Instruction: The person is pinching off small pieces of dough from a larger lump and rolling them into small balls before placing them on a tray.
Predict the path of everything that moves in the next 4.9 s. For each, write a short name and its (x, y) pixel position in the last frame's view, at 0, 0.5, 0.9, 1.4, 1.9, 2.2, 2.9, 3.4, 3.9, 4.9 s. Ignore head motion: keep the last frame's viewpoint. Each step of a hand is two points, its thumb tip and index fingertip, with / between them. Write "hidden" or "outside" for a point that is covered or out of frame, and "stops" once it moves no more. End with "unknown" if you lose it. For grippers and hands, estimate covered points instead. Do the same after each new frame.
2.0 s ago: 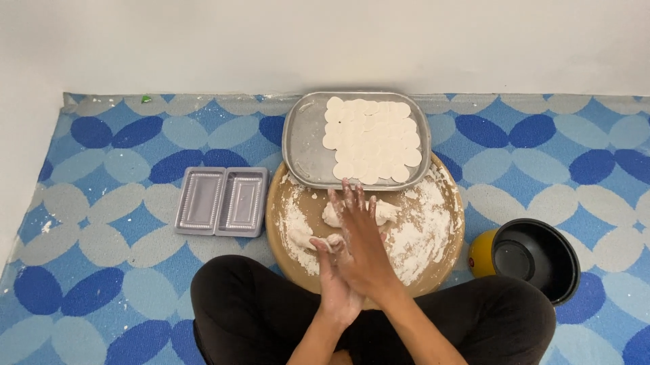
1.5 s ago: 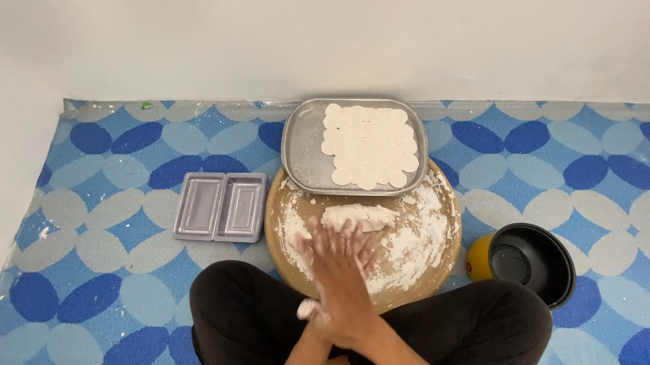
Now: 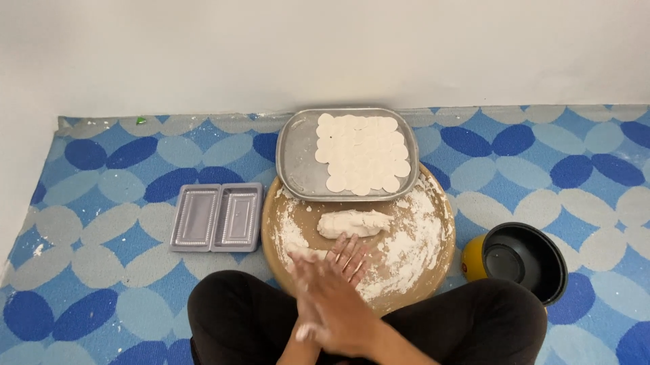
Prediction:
small dough ball flattened into a disc: hidden hidden hidden (364, 260) (372, 264) (344, 268) hidden hidden hidden hidden
left hand: (292, 262)/(339, 236) (325, 246)/(366, 234) (319, 248)/(357, 232) (358, 265)/(365, 248) (346, 264)/(380, 248) (297, 239)/(358, 223) (310, 251)/(339, 219) (335, 254)/(377, 237) (291, 266)/(322, 231) (299, 258)/(332, 226)
right hand: (297, 330)/(290, 264) (315, 277)/(325, 225) (309, 316)/(301, 253) (372, 217)/(383, 178) (387, 232)/(358, 205) (386, 258)/(352, 201) (327, 277)/(310, 226) (342, 263)/(332, 205) (298, 301)/(303, 244) (313, 272)/(318, 219)

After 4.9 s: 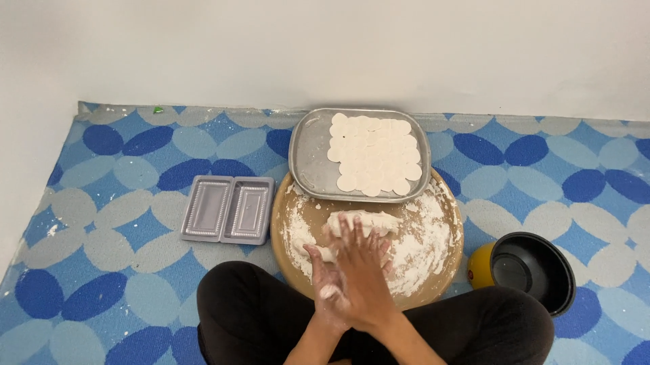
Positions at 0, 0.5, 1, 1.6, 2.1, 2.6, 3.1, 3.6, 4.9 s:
small dough ball flattened into a disc: hidden (368, 319) (364, 276) (352, 259) (351, 260) (352, 263) (353, 265) (349, 269) (352, 262)
left hand: (310, 250)/(345, 221) (318, 255)/(355, 248) (358, 265)/(373, 256) (348, 265)/(349, 259) (348, 266)/(346, 259) (352, 269)/(351, 262) (352, 272)/(346, 256) (352, 275)/(342, 252) (351, 268)/(351, 268)
right hand: (325, 265)/(333, 212) (320, 254)/(344, 198) (385, 238)/(379, 219) (357, 275)/(357, 256) (357, 263)/(356, 257) (358, 266)/(355, 260) (357, 268)/(358, 254) (351, 271)/(352, 254) (356, 267)/(355, 258)

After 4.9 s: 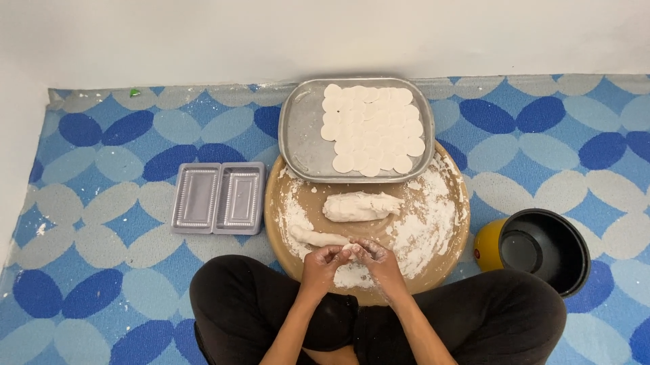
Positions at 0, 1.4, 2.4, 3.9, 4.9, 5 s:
left hand: (349, 254)/(351, 253) (348, 257)/(341, 243) (351, 258)/(351, 254) (343, 252)/(345, 240) (347, 247)/(347, 240) (344, 248)/(345, 247)

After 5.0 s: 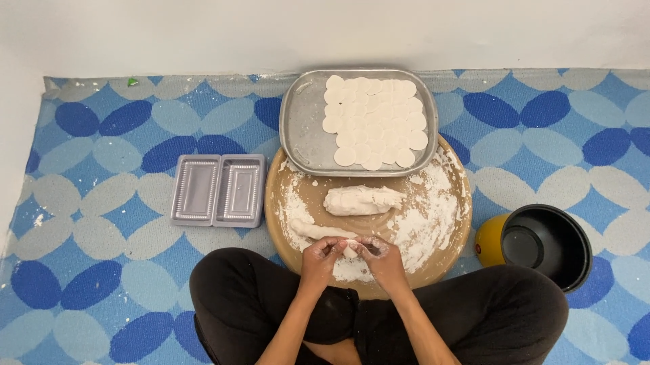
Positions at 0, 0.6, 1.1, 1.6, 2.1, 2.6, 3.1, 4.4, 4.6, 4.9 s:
left hand: (345, 244)/(345, 242) (344, 244)/(338, 230) (355, 252)/(343, 234) (351, 250)/(345, 241) (348, 245)/(345, 241) (345, 243)/(342, 236) (352, 249)/(347, 247) (348, 250)/(344, 238) (349, 247)/(347, 239) (350, 250)/(348, 246)
right hand: (352, 248)/(355, 243) (353, 250)/(355, 240) (355, 248)/(356, 243) (358, 246)/(361, 233) (357, 246)/(358, 236) (353, 250)/(354, 242) (355, 251)/(356, 243) (357, 247)/(363, 230) (357, 245)/(362, 235) (357, 245)/(359, 238)

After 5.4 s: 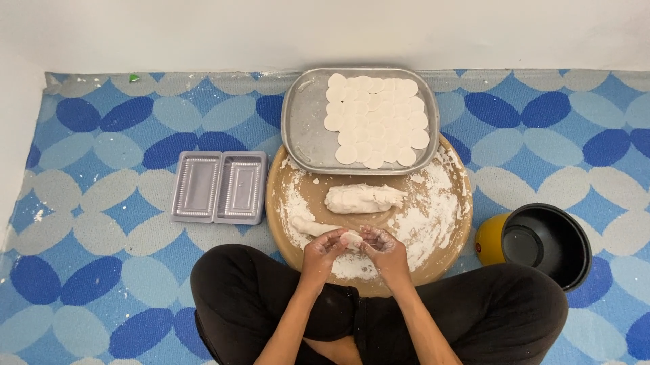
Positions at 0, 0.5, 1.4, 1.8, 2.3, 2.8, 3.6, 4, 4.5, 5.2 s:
small dough ball flattened into a disc: (350, 239) (354, 243) (347, 242) (351, 246) (353, 243) (353, 244) (347, 245) (347, 244) (344, 242) (337, 230)
left hand: (348, 239)/(348, 232) (349, 244)/(349, 241) (351, 247)/(346, 234) (353, 251)/(349, 244) (350, 246)/(351, 246) (351, 245)/(352, 241) (342, 243)/(343, 235) (343, 243)/(341, 234) (343, 242)/(336, 229) (321, 226)/(326, 223)
right hand: (356, 246)/(364, 230) (358, 242)/(363, 233) (357, 245)/(359, 240) (356, 247)/(358, 242) (356, 245)/(358, 239) (356, 246)/(364, 233) (354, 250)/(361, 232) (356, 247)/(363, 232) (362, 240)/(366, 230) (371, 247)/(369, 237)

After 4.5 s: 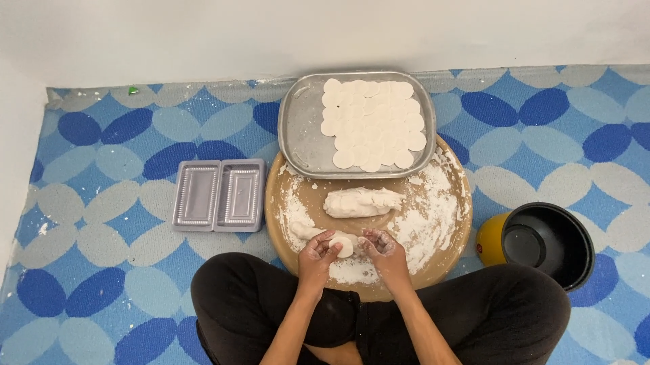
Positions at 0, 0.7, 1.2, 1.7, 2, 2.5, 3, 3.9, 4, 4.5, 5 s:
small dough ball flattened into a disc: (342, 245) (335, 233) (324, 150) (326, 140) stops
small lump of white dough: hidden hidden hidden hidden hidden hidden hidden (375, 243) (377, 243) (382, 236) (394, 240)
left hand: (341, 245)/(334, 233) (319, 230)/(325, 227) (312, 146)/(314, 143) (319, 163)/(309, 135) (318, 159)/(313, 133) (320, 156)/(312, 137) (359, 249)/(368, 234) (363, 251)/(372, 238) (359, 250)/(373, 235) (374, 245)/(376, 225) (373, 241)/(373, 230)
right hand: (360, 243)/(364, 233) (370, 250)/(368, 239) (365, 254)/(374, 232) (370, 244)/(374, 232) (368, 243)/(372, 231) (361, 261)/(368, 240) (370, 253)/(372, 241) (369, 246)/(373, 242) (370, 245)/(376, 240) (379, 240)/(384, 235) (396, 234)/(402, 231)

